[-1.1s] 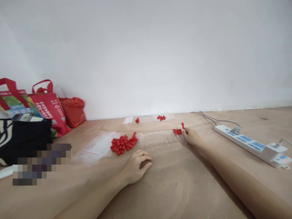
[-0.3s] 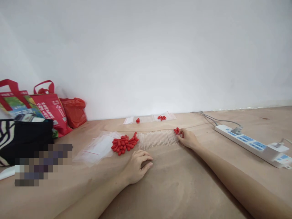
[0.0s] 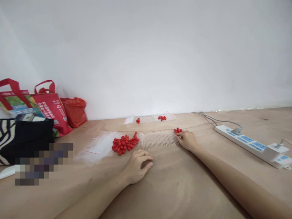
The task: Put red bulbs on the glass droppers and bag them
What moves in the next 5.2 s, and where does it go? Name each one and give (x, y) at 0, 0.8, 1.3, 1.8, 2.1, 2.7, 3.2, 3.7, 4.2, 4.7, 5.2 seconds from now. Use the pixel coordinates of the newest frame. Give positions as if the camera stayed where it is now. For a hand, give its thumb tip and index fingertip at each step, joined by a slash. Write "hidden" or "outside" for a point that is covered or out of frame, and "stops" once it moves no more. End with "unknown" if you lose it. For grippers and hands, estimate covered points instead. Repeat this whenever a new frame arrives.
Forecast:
red rubber bulb: hidden (136, 139) (142, 143) (146, 160) (144, 156) (147, 157) (148, 160) (148, 164) (150, 167) (149, 164) (167, 129)
clear glass dropper tube: hidden (176, 141) (175, 142) (160, 151) (157, 156) (159, 153) (157, 157) (157, 162) (157, 164) (157, 161) (174, 135)
left hand: (152, 164)/(154, 162) (138, 140)/(140, 139) (142, 142)/(142, 142) (144, 164)/(148, 158) (147, 158)/(146, 154) (147, 157)/(151, 156) (149, 160)/(152, 160) (151, 163)/(152, 165) (153, 166)/(153, 169) (150, 163)/(154, 163) (145, 160)/(147, 148)
right hand: (177, 137)/(176, 137) (177, 144)/(179, 147) (178, 145)/(179, 147) (170, 152)/(170, 154) (163, 157)/(165, 152) (161, 154)/(161, 155) (158, 158)/(159, 161) (158, 160)/(160, 164) (157, 160)/(160, 169) (157, 158)/(158, 165) (174, 137)/(173, 140)

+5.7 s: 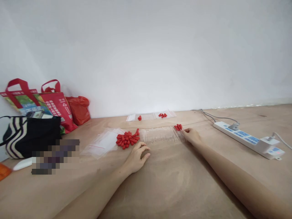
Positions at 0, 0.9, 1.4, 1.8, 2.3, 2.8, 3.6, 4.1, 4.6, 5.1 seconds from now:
red rubber bulb: hidden hidden hidden (135, 133) (140, 133) (148, 146) (147, 149) (148, 154) (150, 153) (151, 155)
clear glass dropper tube: hidden hidden hidden (169, 133) (162, 139) (157, 147) (155, 150) (156, 153) stops
left hand: (148, 154)/(151, 152) (148, 154)/(151, 153) (144, 148)/(145, 147) (136, 134)/(136, 135) (140, 133)/(140, 132) (149, 148)/(148, 145) (150, 150)/(152, 149) (152, 155)/(153, 156) (152, 155)/(155, 154) (151, 157)/(154, 156)
right hand: (181, 130)/(182, 134) (178, 133)/(177, 136) (175, 133)/(176, 133) (170, 133)/(171, 136) (165, 142)/(161, 139) (161, 150)/(159, 151) (158, 152)/(156, 153) (160, 153)/(157, 156) (158, 152)/(156, 155) (160, 153)/(159, 157)

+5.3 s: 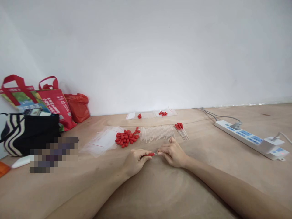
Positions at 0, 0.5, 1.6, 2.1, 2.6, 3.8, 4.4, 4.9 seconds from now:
red rubber bulb: (150, 155) (148, 154) (181, 115) (181, 113) (177, 126) hidden (175, 126) (175, 126)
clear glass dropper tube: (158, 153) (157, 153) (180, 122) (181, 121) (180, 133) hidden (180, 134) (180, 134)
red rubber bulb: hidden hidden hidden hidden hidden (139, 131) (145, 148) (146, 148)
clear glass dropper tube: hidden hidden hidden hidden hidden (171, 132) (157, 145) (154, 148)
left hand: (150, 156)/(154, 156) (151, 155)/(153, 155) (149, 155)/(151, 154) (149, 155)/(151, 154) (149, 155)/(151, 154) (142, 133)/(143, 133) (147, 150)/(149, 147) (147, 149)/(150, 150)
right hand: (160, 152)/(159, 156) (159, 152)/(158, 156) (179, 119)/(178, 119) (179, 119)/(180, 117) (176, 128)/(177, 129) (171, 131)/(171, 131) (163, 148)/(161, 150) (160, 150)/(159, 152)

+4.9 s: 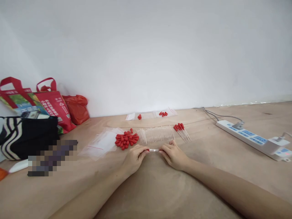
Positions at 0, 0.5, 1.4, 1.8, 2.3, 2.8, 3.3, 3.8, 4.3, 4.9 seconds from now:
red rubber bulb: (146, 150) (148, 155) (149, 157) (147, 153) (161, 130) (175, 128) stops
clear glass dropper tube: (155, 150) (156, 154) (157, 155) (155, 154) (168, 135) (179, 135) hidden hidden hidden (179, 136)
red rubber bulb: (131, 130) (131, 130) (131, 130) (131, 130) (131, 130) (131, 130) (131, 130) (138, 131) (144, 133) (149, 152)
clear glass dropper tube: hidden hidden hidden hidden hidden hidden hidden (170, 135) (164, 141) (159, 151)
left hand: (148, 151)/(151, 151) (150, 155)/(152, 158) (153, 157)/(151, 159) (151, 155)/(150, 155) (147, 155)/(148, 139) (147, 156)/(150, 144) (144, 150)/(145, 145) (133, 124)/(131, 123) (143, 131)/(143, 131) (149, 152)/(151, 154)
right hand: (161, 152)/(160, 154) (161, 154)/(161, 157) (160, 155)/(162, 160) (157, 153)/(159, 158) (170, 137)/(169, 138) (180, 130)/(182, 130) (173, 133)/(174, 134) (171, 136)/(172, 136) (168, 145)/(164, 143) (163, 152)/(160, 152)

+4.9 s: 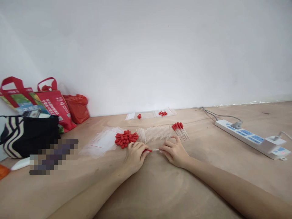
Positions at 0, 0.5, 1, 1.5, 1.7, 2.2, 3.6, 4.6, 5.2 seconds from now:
red rubber bulb: (148, 150) (150, 153) (150, 156) (149, 159) (147, 157) (147, 152) (173, 127) hidden (173, 127)
clear glass dropper tube: (157, 150) (157, 153) (157, 155) (157, 157) (156, 156) (157, 151) (176, 133) hidden (177, 134)
red rubber bulb: hidden hidden hidden hidden hidden hidden hidden (134, 136) (143, 138)
clear glass dropper tube: hidden hidden hidden hidden hidden hidden hidden (168, 131) (162, 139)
left hand: (148, 151)/(150, 152) (151, 154)/(153, 154) (152, 155)/(153, 158) (153, 158)/(153, 161) (154, 157)/(153, 159) (151, 153)/(151, 154) (143, 151)/(144, 142) (137, 136)/(137, 136) (143, 140)/(144, 139)
right hand: (162, 150)/(159, 151) (162, 153)/(158, 154) (161, 154)/(159, 156) (159, 155)/(159, 161) (158, 154)/(158, 160) (163, 151)/(161, 154) (177, 130)/(178, 131) (168, 128)/(170, 131) (165, 142)/(163, 143)

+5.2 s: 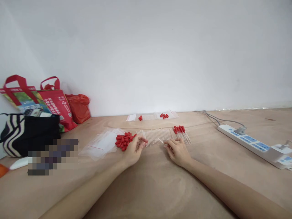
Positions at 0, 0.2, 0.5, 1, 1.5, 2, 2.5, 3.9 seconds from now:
red rubber bulb: (144, 141) (146, 152) (148, 150) (147, 152) (147, 157) (148, 160) (155, 142) (171, 130)
clear glass dropper tube: (163, 142) (160, 145) (158, 149) (157, 153) (156, 156) (157, 159) (164, 145) hidden
left hand: (144, 143)/(146, 142) (150, 154)/(149, 152) (148, 152)/(151, 146) (150, 153)/(151, 153) (152, 158)/(152, 160) (153, 161)/(152, 163) (148, 153)/(149, 143) (140, 138)/(136, 140)
right hand: (166, 146)/(164, 146) (165, 149)/(163, 149) (163, 152)/(161, 152) (162, 154)/(160, 155) (161, 155)/(160, 158) (159, 158)/(159, 162) (166, 144)/(165, 147) (171, 134)/(172, 134)

